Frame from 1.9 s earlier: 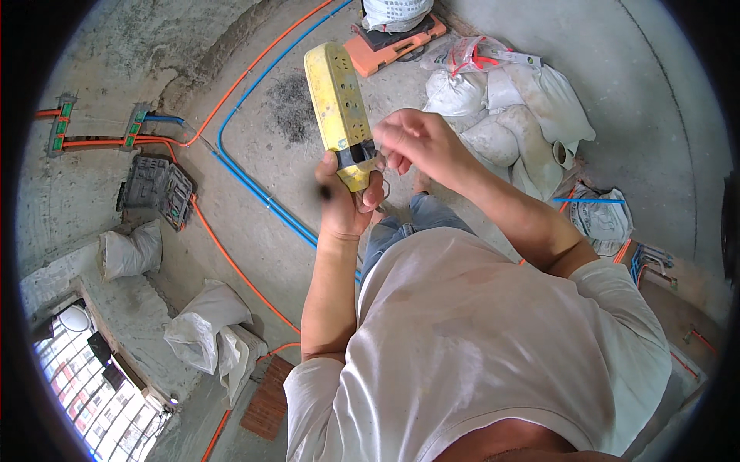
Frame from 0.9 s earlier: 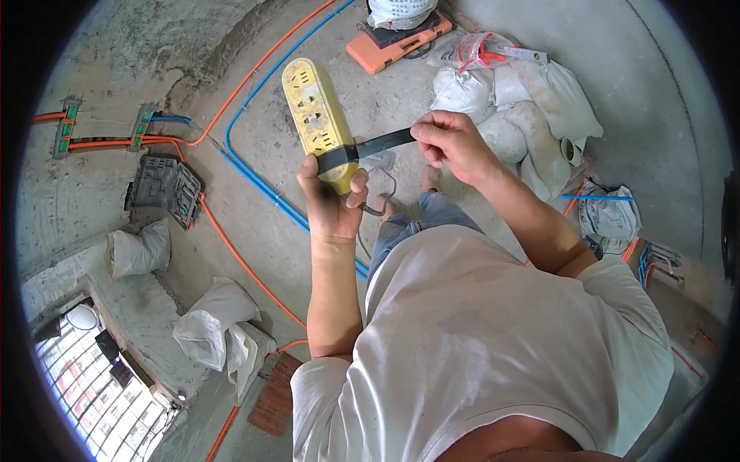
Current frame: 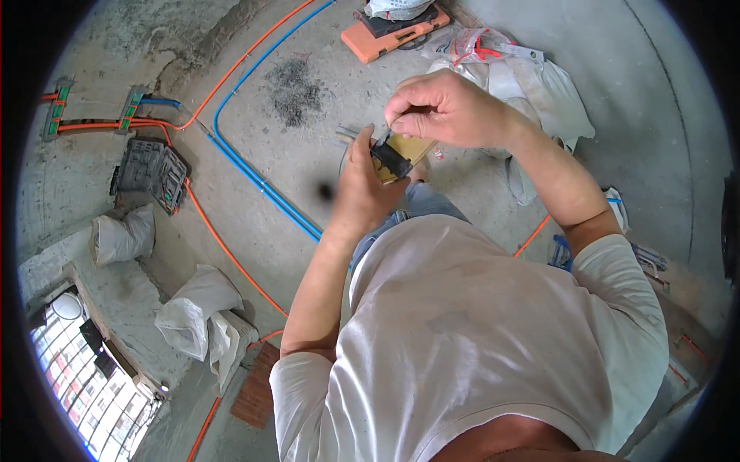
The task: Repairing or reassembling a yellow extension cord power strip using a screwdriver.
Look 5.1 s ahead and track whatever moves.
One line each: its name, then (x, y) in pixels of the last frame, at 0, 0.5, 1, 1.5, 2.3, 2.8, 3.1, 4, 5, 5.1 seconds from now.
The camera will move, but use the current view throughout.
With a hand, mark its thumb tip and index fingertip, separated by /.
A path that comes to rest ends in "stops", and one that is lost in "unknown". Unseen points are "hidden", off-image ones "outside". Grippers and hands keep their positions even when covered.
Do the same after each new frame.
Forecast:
yellow power strip with cord: (405, 151) (371, 98) (344, 85) (337, 78) (416, 155) (373, 90) (347, 83) (294, 96) (362, 106) (336, 97)
black electrical tape: (388, 156) (362, 140) (367, 130) (380, 131) (388, 183) (360, 132) (342, 129) (350, 128) (364, 135) (361, 133)
small yellow terminal cover: hidden hidden (348, 151) (340, 166) hidden hidden hidden (311, 151) (300, 138) (299, 137)
left hand: (401, 179)/(373, 130) (378, 153)/(363, 146) (333, 128)/(353, 133) (309, 137)/(361, 139) (398, 186)/(380, 177) (353, 148)/(335, 118) (343, 142)/(314, 111) (303, 140)/(316, 141) (351, 154)/(332, 147) (337, 143)/(324, 145)
right hand: (403, 128)/(397, 123) (420, 144)/(417, 143) (454, 143)/(450, 145) (483, 101)/(478, 100) outside (355, 151)/(377, 156) (363, 147)/(369, 152) (433, 133)/(435, 145) (466, 68)/(434, 72) (472, 93)/(449, 100)

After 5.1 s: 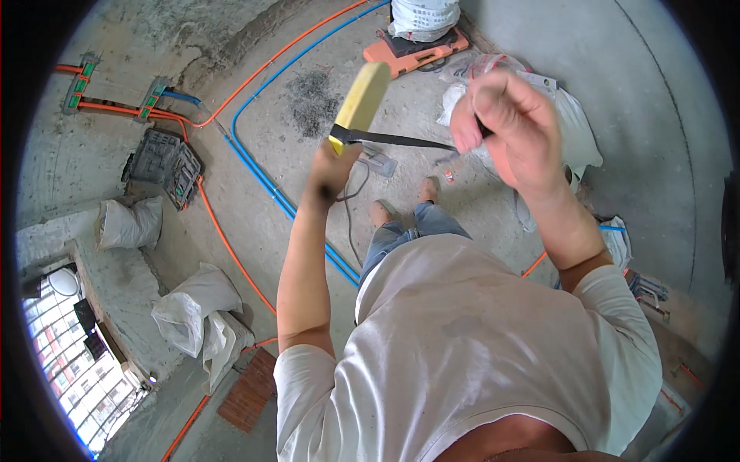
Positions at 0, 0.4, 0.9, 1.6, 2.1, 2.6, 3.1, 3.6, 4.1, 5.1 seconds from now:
yellow power strip with cord: (360, 106) (319, 99) (311, 73) (429, 154) (352, 116) (282, 168) (305, 171) (371, 98) (429, 88) (414, 108)
black electrical tape: (384, 139) (408, 139) (393, 136) (404, 100) (447, 71) (577, 100) (549, 134) (524, 136) hidden hidden
small yellow terminal cover: (323, 139) (319, 134) (313, 150) hidden hidden hidden hidden (374, 134) (423, 139) (406, 149)
left hand: (357, 150)/(344, 151) (324, 139)/(326, 139) (296, 135)/(325, 139) (396, 193)/(377, 142) (347, 144)/(325, 142) (286, 176)/(294, 183) (301, 185)/(312, 190) (378, 139)/(381, 139) (431, 160)/(437, 140) (412, 173)/(400, 139)
right hand: (490, 100)/(469, 106) (524, 123)/(521, 135) (478, 149)/(473, 144) outside (515, 53)/(521, 42) (595, 102)/(592, 95) (563, 135)/(563, 135) (546, 123)/(544, 118) (436, 78)/(405, 73) (420, 80)/(398, 89)

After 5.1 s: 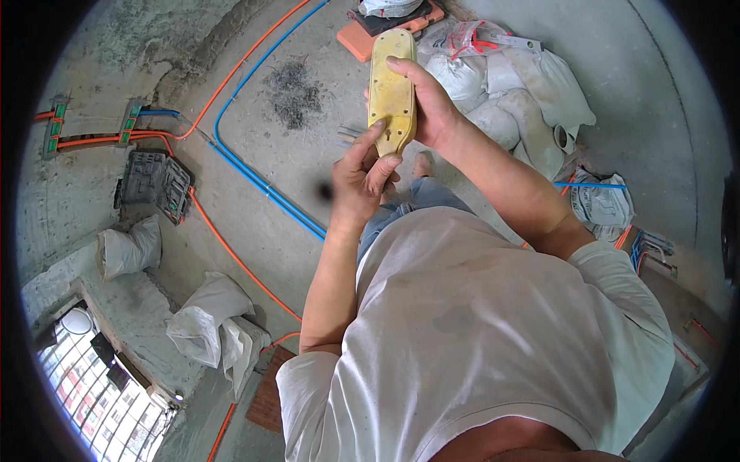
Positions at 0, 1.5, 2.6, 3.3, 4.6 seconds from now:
yellow power strip with cord: (392, 90) (404, 120) (407, 81) (424, 65) (450, 45)
small yellow terminal cover: (390, 135) hidden (363, 149) (383, 141) (397, 116)
left hand: (399, 160)/(382, 125) (386, 144)/(388, 133) (339, 155)/(351, 146) (357, 148)/(370, 138) (368, 129)/(384, 113)
right hand: (394, 60)/(373, 72) (403, 91)/(388, 104) (415, 46)/(380, 65) (439, 26)/(391, 34) (469, 13)/(426, 15)

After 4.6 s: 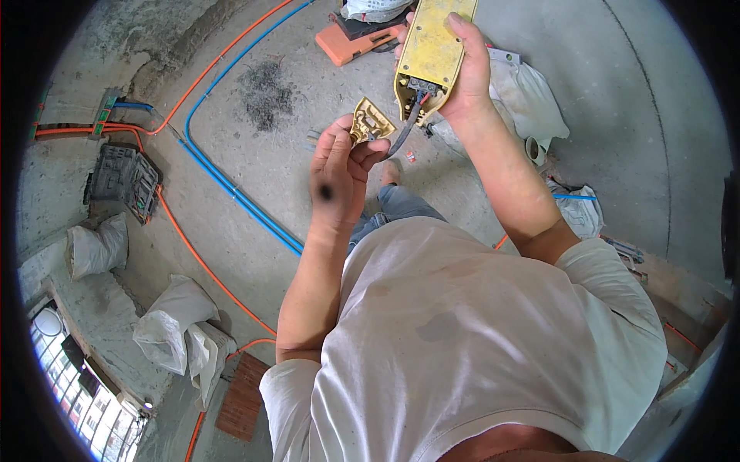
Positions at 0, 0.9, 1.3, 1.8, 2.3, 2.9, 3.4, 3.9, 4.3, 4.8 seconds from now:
yellow power strip with cord: (431, 52) (418, 53) (416, 48) (411, 40) (406, 40) (406, 34) (407, 31) (410, 31) (403, 39) (401, 41)
small yellow terminal cover: (370, 122) (357, 130) (359, 126) (369, 133) (375, 134) (379, 138) (381, 133) (375, 126) (369, 123) (361, 120)
left hand: (339, 134)/(356, 119) (336, 136)/(341, 122) (334, 133)/(344, 120) (349, 144)/(356, 130) (356, 144)/(366, 131) (361, 144)/(372, 134) (359, 140)/(372, 131) (357, 142)/(366, 128) (354, 139)/(361, 127) (352, 140)/(357, 132)
right hand: (455, 20)/(410, 20) (440, 16)/(398, 20) (439, 13)/(397, 20) outside/(403, 5) outside outside outside outside outside/(376, 2) outside

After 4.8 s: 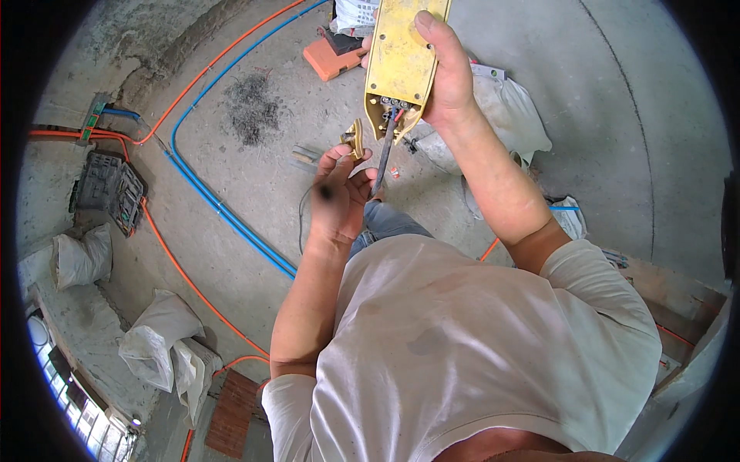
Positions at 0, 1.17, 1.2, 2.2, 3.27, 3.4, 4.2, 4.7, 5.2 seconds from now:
yellow power strip with cord: (401, 61) (395, 63) (396, 64) (399, 79) (409, 75) (406, 78) (423, 74) (427, 81) (429, 76)
small yellow terminal cover: (355, 139) (332, 126) (330, 125) (268, 155) (288, 135) stops
left hand: (345, 158)/(350, 150) (329, 143)/(333, 135) (327, 142)/(331, 133) (316, 134)/(306, 121) (363, 145)/(371, 136) (363, 153)/(371, 141) (376, 162)/(385, 157) (397, 164)/(402, 165) (398, 160)/(396, 167)
right hand: (427, 16)/(378, 18) (410, 12)/(385, 24) (411, 12)/(387, 25) (412, 39)/(402, 48) (424, 13)/(394, 27) (418, 19)/(389, 33) (448, 45)/(400, 30) (461, 94)/(408, 30) (462, 41)/(406, 26)

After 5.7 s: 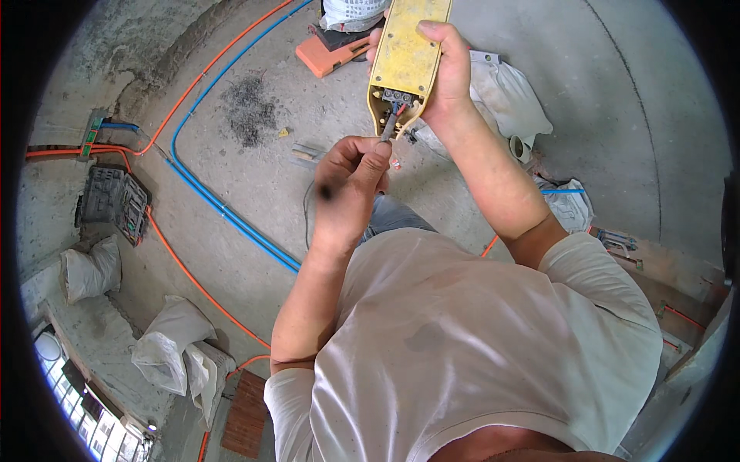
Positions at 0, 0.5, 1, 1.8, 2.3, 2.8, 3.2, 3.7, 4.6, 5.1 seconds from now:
yellow power strip with cord: (407, 58) (409, 57) (406, 51) (399, 33) (387, 33) (386, 38) (385, 39) (375, 45) (393, 31) (394, 45)
left hand: (385, 145)/(388, 152) (385, 145)/(387, 151) (391, 138)/(399, 145) (394, 137)/(409, 131) (371, 103)/(398, 94) (375, 105)/(400, 99) (379, 116)/(402, 104) (373, 127)/(398, 105) (379, 128)/(393, 122) (376, 129)/(391, 122)
right hand: (430, 27)/(387, 22) (428, 27)/(386, 24) (425, 20)/(384, 24) outside outside/(355, 5) outside/(351, 18) outside/(351, 13) outside/(339, 14) outside (413, 9)/(380, 12)

